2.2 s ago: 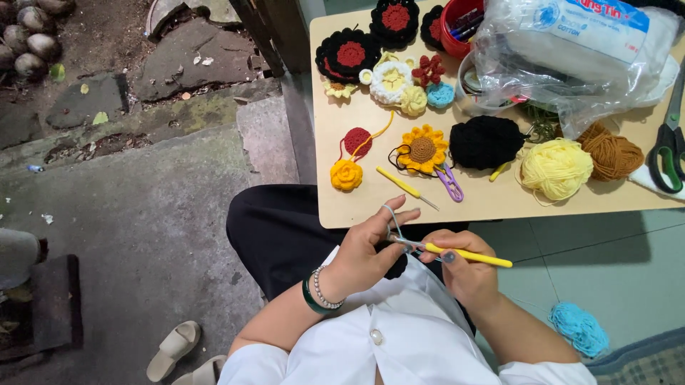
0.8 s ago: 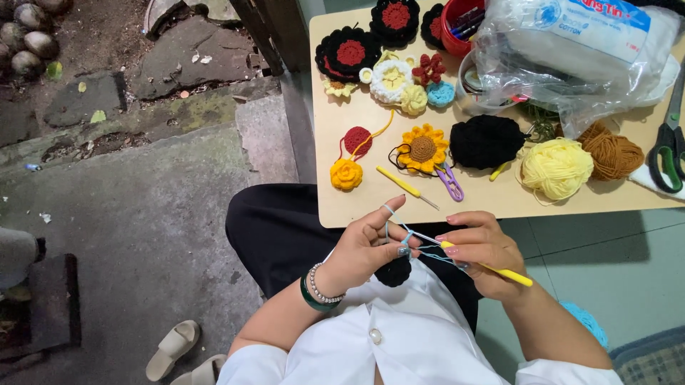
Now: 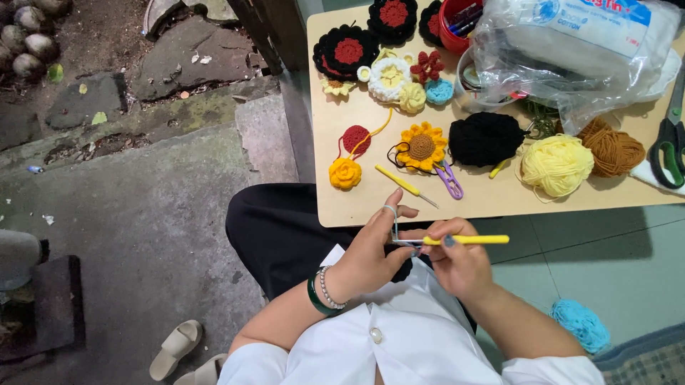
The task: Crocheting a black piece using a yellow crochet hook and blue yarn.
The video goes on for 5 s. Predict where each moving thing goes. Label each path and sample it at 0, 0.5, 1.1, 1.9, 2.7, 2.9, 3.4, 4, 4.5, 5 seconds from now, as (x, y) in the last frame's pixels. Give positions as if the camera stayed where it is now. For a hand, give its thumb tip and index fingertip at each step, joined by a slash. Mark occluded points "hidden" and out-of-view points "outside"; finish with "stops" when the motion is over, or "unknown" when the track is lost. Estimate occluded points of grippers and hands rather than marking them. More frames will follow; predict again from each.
yellow crochet hook: (452, 241) (450, 220) (449, 227) (454, 223) (476, 205) (475, 207) (468, 248) (431, 269) (448, 279) (479, 252)
black crochet piece with blue yarn stitches: (400, 263) (397, 245) (398, 245) (397, 230) (390, 235) (388, 234) (387, 234) (384, 245) (386, 231) (388, 232)
left hand: (409, 248)/(398, 189) (402, 243)/(388, 184) (411, 252)/(402, 177) (407, 227)/(370, 177) (400, 237)/(382, 178) (397, 232)/(378, 178) (395, 228)/(374, 183) (400, 248)/(404, 194) (398, 239)/(400, 182) (399, 235)/(406, 182)
right hand: (443, 237)/(436, 238) (451, 214)/(444, 213) (443, 222)/(437, 221) (447, 219)/(445, 215) (460, 212)/(449, 215) (455, 213)/(445, 216) (432, 239)/(423, 232) (407, 253)/(408, 258) (425, 267)/(420, 269) (457, 248)/(449, 247)

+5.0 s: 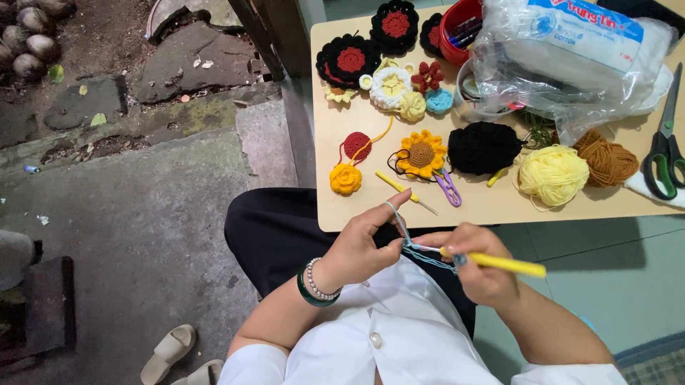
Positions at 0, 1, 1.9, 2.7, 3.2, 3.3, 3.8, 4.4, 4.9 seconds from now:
yellow crochet hook: (478, 259) (450, 231) (454, 208) (425, 267) (437, 269) (439, 270) (477, 245) (451, 227) (446, 219)
black crochet piece with blue yarn stitches: (389, 237) (394, 233) (391, 246) (391, 233) (388, 237) (388, 236) (393, 232) (395, 229) (395, 223)
left hand: (399, 241)/(407, 188) (403, 229)/(384, 182) (408, 245)/(406, 201) (405, 229)/(399, 186) (404, 242)/(411, 200) (403, 239)/(409, 198) (406, 232)/(415, 199) (407, 228)/(396, 180) (404, 217)/(384, 179)
right hand: (457, 255)/(449, 253) (440, 225)/(435, 225) (449, 210)/(446, 212) (408, 248)/(404, 247) (420, 255)/(416, 266) (423, 257)/(418, 268) (461, 242)/(449, 238) (442, 219)/(438, 219) (442, 212)/(440, 210)

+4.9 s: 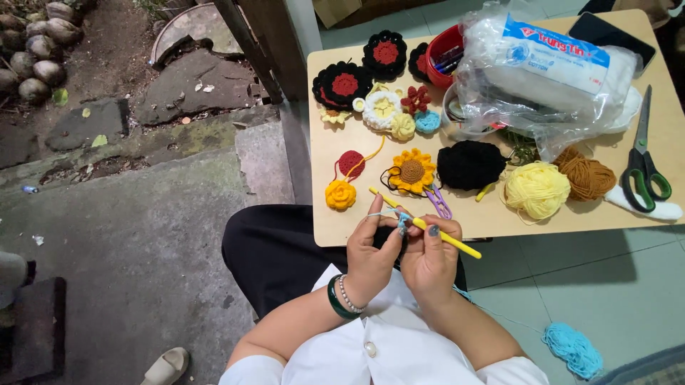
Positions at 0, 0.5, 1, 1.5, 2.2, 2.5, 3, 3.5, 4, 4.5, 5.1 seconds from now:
yellow crochet hook: (437, 233) (448, 221) (456, 225) (457, 247) (431, 279) (438, 285) (459, 253) (436, 238) (428, 237) (433, 245) (425, 244)
black crochet piece with blue yarn stitches: (389, 237) (390, 254) (391, 248) (391, 249) (397, 260) (387, 251) (391, 251) (382, 245) stops
left hand: (397, 232)/(377, 195) (406, 250)/(403, 207) (402, 250)/(413, 222) (401, 248)/(407, 237) (408, 253)/(407, 210) (400, 252)/(407, 210) (404, 250)/(414, 221) (392, 241)/(397, 213) (398, 245)/(397, 211) (396, 244)/(388, 208) (392, 237)/(380, 207)
right hand: (433, 226)/(431, 224) (445, 218)/(442, 217) (442, 229)/(433, 233) (433, 247)/(424, 243) (418, 274)/(413, 270) (421, 278)/(417, 283) (451, 250)/(442, 249) (433, 234)/(424, 232) (427, 232)/(420, 230) (425, 237)/(418, 232) (421, 240)/(416, 233)

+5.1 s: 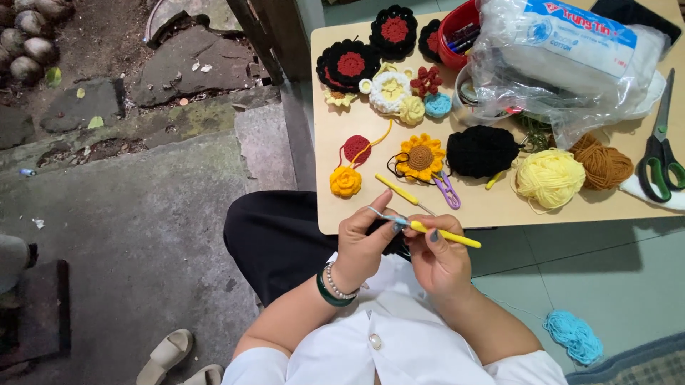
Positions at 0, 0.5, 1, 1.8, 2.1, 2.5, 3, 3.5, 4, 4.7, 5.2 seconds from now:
yellow crochet hook: (435, 232) (453, 252) (456, 257) (463, 272) (459, 271) (440, 239) (434, 238) (436, 252) (442, 260) (450, 270) (447, 277)
black crochet piece with blue yarn stitches: (387, 235) (387, 249) (387, 251) (383, 257) (387, 255) (386, 247) (384, 239) (384, 247) (381, 255) (375, 260) (376, 260)
left hand: (400, 225)/(389, 194) (402, 238)/(395, 200) (400, 240)/(394, 202) (404, 251)/(405, 213) (406, 248)/(401, 204) (405, 245)/(396, 201) (398, 233)/(374, 194) (399, 238)/(381, 193) (398, 247)/(387, 199) (395, 255)/(395, 207) (396, 254)/(391, 198)
right hand: (430, 229)/(425, 221) (439, 251)/(433, 245) (443, 257)/(436, 251) (445, 273)/(440, 268) (440, 269)/(438, 261) (436, 233)/(428, 238) (431, 233)/(424, 228) (426, 251)/(421, 246) (433, 264)/(428, 262) (436, 274)/(429, 274) (431, 280)/(425, 275)

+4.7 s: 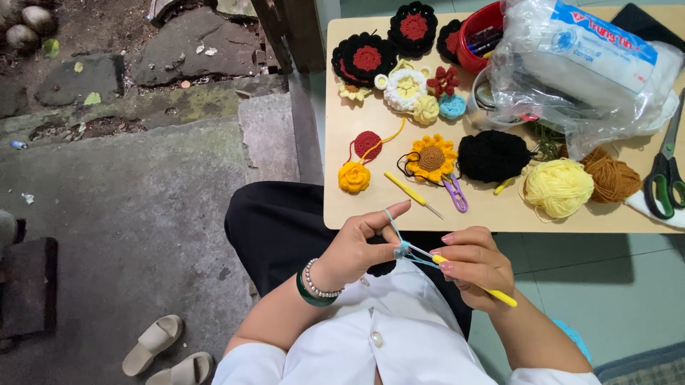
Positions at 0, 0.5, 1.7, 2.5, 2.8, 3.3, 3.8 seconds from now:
yellow crochet hook: (460, 273) (457, 279) (434, 243) (446, 250) (437, 244) (442, 249) (455, 256)
black crochet piece with blue yarn stitches: (382, 258) (384, 258) (387, 247) (396, 253) (395, 241) (389, 248) (386, 247)
left hand: (403, 254)/(405, 206) (405, 253)/(403, 196) (401, 239)/(390, 186) (401, 238)/(387, 186) (393, 228)/(366, 189) (389, 230)/(366, 183) (395, 233)/(367, 186)
right hand: (446, 275)/(439, 275) (440, 281)/(434, 276) (434, 237)/(427, 233) (446, 248)/(432, 243) (435, 240)/(427, 229) (435, 253)/(430, 246) (451, 258)/(439, 254)

